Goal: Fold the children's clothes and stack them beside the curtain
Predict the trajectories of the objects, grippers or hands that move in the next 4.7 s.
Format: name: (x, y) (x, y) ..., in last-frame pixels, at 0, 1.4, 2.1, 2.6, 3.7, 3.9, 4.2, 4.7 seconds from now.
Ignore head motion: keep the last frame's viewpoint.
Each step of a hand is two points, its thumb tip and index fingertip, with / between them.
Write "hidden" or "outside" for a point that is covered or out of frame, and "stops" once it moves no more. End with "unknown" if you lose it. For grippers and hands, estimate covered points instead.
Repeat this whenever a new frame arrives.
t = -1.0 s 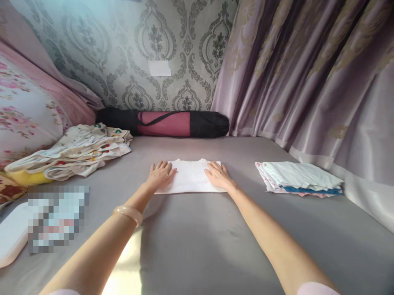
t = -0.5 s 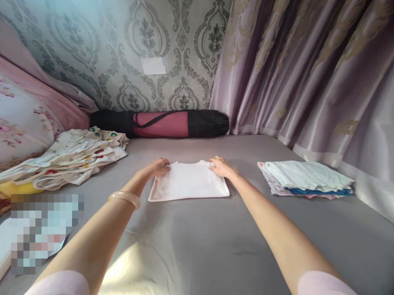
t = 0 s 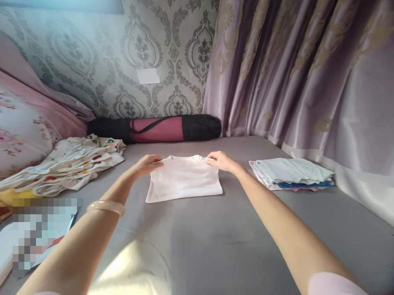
left hand: (165, 164)/(164, 165) (182, 179)/(183, 173) (177, 178)/(175, 172) (169, 177)/(168, 172) (151, 183)/(157, 177) (149, 183)/(156, 177) (147, 181)/(153, 176) (146, 179)/(153, 175)
right hand: (208, 163)/(206, 162) (185, 179)/(185, 170) (191, 177)/(193, 169) (201, 175)/(204, 168) (177, 179)/(181, 170) (178, 180)/(182, 170) (163, 178)/(166, 169) (154, 180)/(160, 170)

